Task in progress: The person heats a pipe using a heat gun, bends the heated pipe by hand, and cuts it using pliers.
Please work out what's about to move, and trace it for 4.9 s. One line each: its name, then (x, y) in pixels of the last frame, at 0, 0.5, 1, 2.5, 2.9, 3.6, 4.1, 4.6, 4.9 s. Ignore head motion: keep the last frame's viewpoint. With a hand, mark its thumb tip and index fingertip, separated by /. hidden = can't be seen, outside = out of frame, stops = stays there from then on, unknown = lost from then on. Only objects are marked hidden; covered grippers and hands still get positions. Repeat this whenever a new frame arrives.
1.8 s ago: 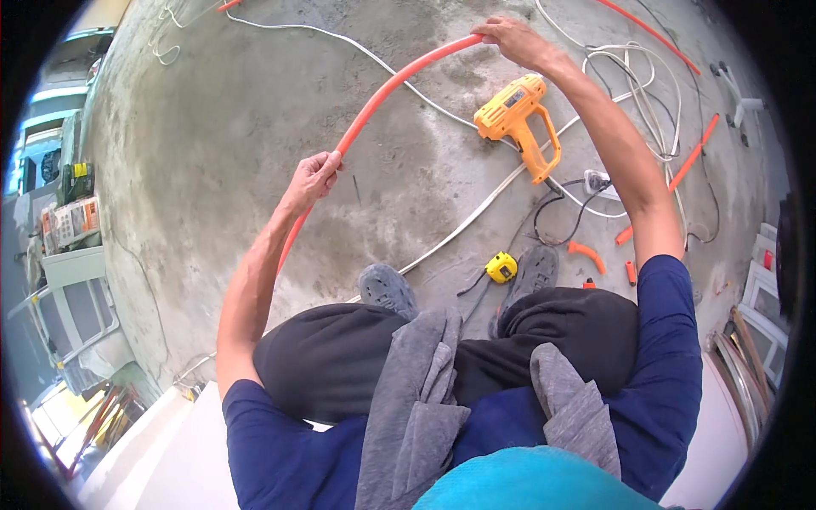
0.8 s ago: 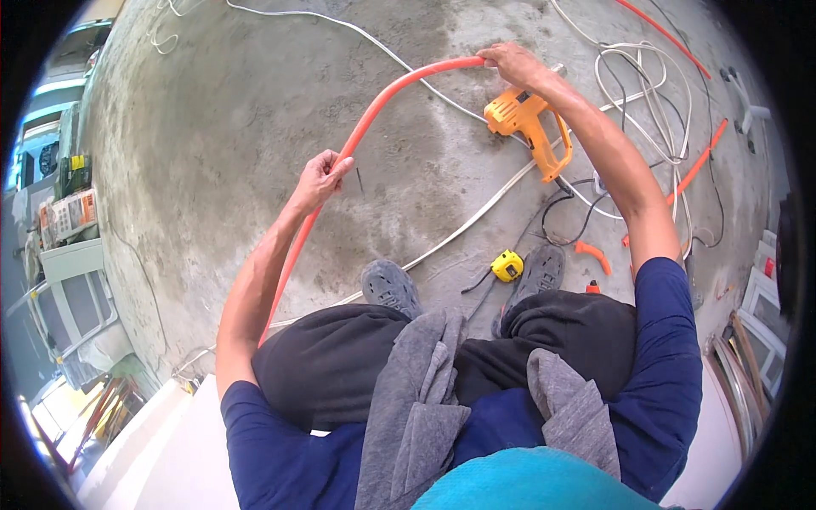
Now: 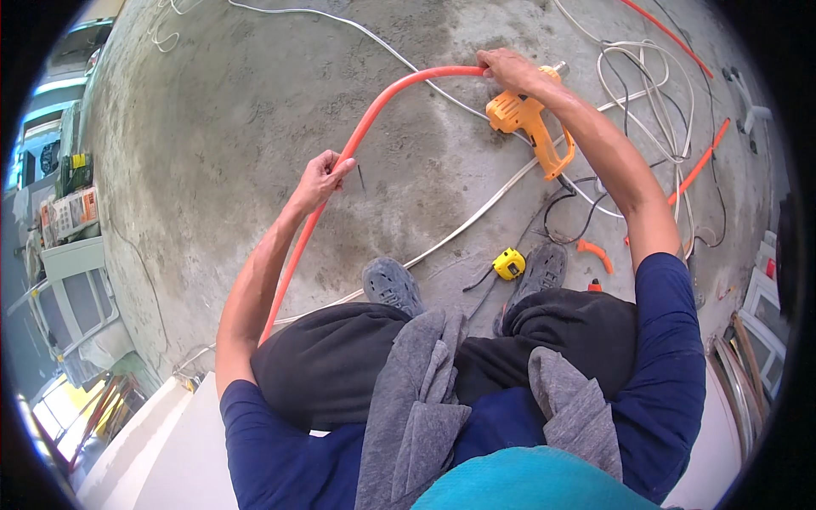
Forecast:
long orange plastic pipe: (353, 143) (330, 142) (329, 103) (305, 138) (314, 129) (316, 128) (302, 133) stops
left hand: (354, 157)/(348, 165) (331, 156)/(328, 165) (327, 116)/(326, 124) (299, 145)/(299, 149) (301, 135)/(303, 138) (300, 132)/(302, 138) (296, 138)/(299, 143) stops
right hand: (487, 69)/(485, 63) (467, 78)/(469, 72) (487, 38)/(487, 32) (439, 85)/(444, 81) (446, 83)/(451, 80) (447, 81)/(449, 77) (353, 74)/(354, 69) (348, 86)/(348, 84) (347, 79)/(349, 76)

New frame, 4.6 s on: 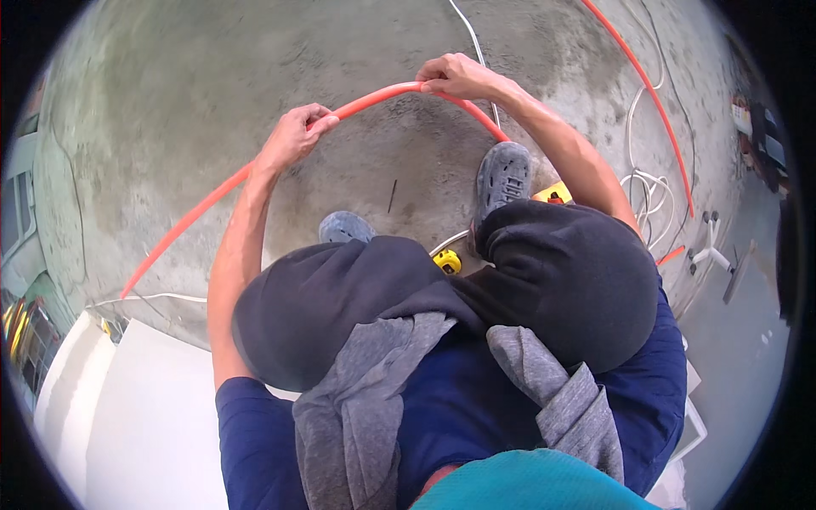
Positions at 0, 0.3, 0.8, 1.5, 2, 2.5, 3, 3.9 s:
long orange plastic pipe: (345, 111) (345, 112) (339, 112) (332, 102) (335, 103) (337, 103) (328, 104) (325, 107)
left hand: (337, 116)/(331, 117) (339, 117)/(332, 118) (333, 118)/(328, 118) (332, 110)/(326, 99) (333, 112)/(329, 101) (332, 115)/(326, 103) (325, 116)/(320, 104) (321, 118)/(315, 107)
right hand: (423, 87)/(420, 80) (428, 80)/(427, 73) (493, 111)/(492, 97) (502, 74)/(492, 54) (504, 87)/(498, 71) (499, 91)/(491, 73) (504, 101)/(492, 73) (501, 101)/(488, 85)

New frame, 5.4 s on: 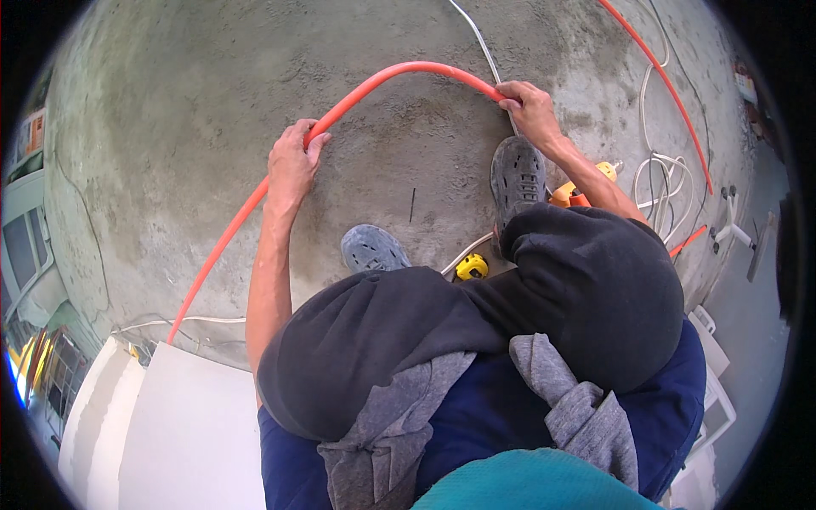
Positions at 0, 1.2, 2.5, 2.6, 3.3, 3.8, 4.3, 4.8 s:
right hand: (503, 97)/(499, 84) (497, 107)/(499, 90) (495, 123)/(498, 111) (495, 124)/(498, 111) (513, 124)/(521, 107) (609, 308)/(603, 281) (639, 322)/(647, 293) (625, 327)/(635, 301)

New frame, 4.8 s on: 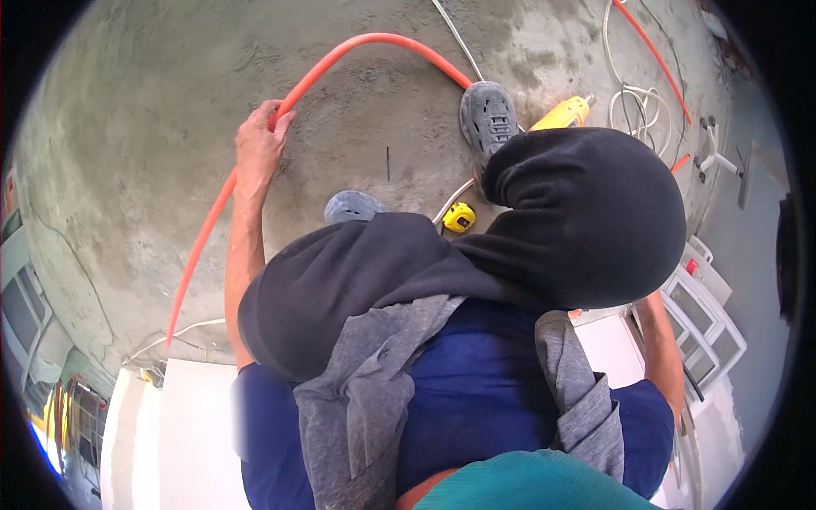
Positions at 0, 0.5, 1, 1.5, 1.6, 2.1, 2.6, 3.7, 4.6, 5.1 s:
pliers with red and black handles: hidden hidden hidden (475, 20) (449, 64) (393, 99) (388, 90) (447, 54) (366, 5) (366, 3)
right hand: (622, 255)/(628, 230) (597, 274)/(607, 251) (652, 248)/(648, 248) (471, 42)/(459, 41) (445, 75)/(434, 76) (393, 113)/(389, 102) (386, 108)/(384, 91) (466, 67)/(447, 56) outside outside

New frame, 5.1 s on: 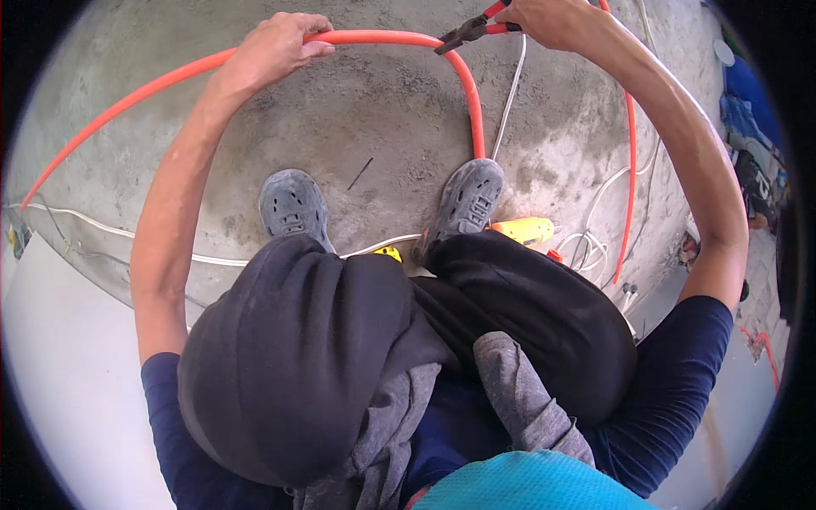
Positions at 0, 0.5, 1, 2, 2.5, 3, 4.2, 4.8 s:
long orange plastic pipe: (337, 37) (340, 32) (334, 32) (326, 40) (340, 39) (347, 39) (359, 33) (369, 32)
pliers with red and black handles: (485, 25) (489, 10) (473, 20) (453, 20) (474, 21) (511, 120) (516, 132) (520, 130)
left hand: (331, 40)/(325, 25) (337, 36)/(329, 26) (329, 35)/(323, 23) (314, 44)/(304, 34) (329, 43)/(319, 34) (342, 44)/(328, 38) (349, 39)/(338, 28) (363, 36)/(353, 27)
right hand: (504, 28)/(506, 25) (535, 19)/(506, 20) (506, 23)/(501, 19) (467, 17)/(466, 9) (508, 24)/(510, 11) (551, 131)/(538, 125) (542, 144)/(535, 145) (546, 140)/(537, 139)

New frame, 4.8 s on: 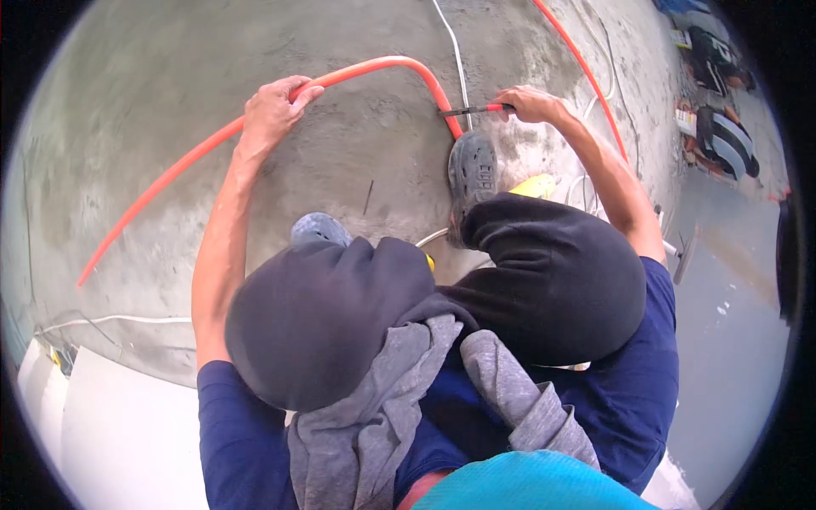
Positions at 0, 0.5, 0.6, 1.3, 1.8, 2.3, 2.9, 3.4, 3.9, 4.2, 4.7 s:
long orange plastic pipe: (326, 80) (326, 88) (322, 94) (322, 88) (326, 87) (325, 87) (321, 87) (307, 100) (324, 88) stops
pliers with red and black handles: (486, 108) (490, 84) (480, 57) (434, 17) (430, 23) (472, 40) (454, 32) (438, 25) (429, 25) stops
left hand: (323, 85)/(312, 81) (320, 97)/(308, 95) (319, 99)/(308, 98) (321, 93)/(307, 90) (324, 92)/(310, 91) (322, 91)/(309, 91) (320, 92)/(307, 91) (319, 93)/(307, 94) (323, 91)/(308, 95) (327, 88)/(312, 90) (325, 87)/(312, 88)
right hand: (511, 107)/(503, 109) (522, 78)/(506, 84) (516, 50)/(501, 56) (475, 7)/(471, 6) (463, 6)/(450, 12) (508, 56)/(482, 56) unknown

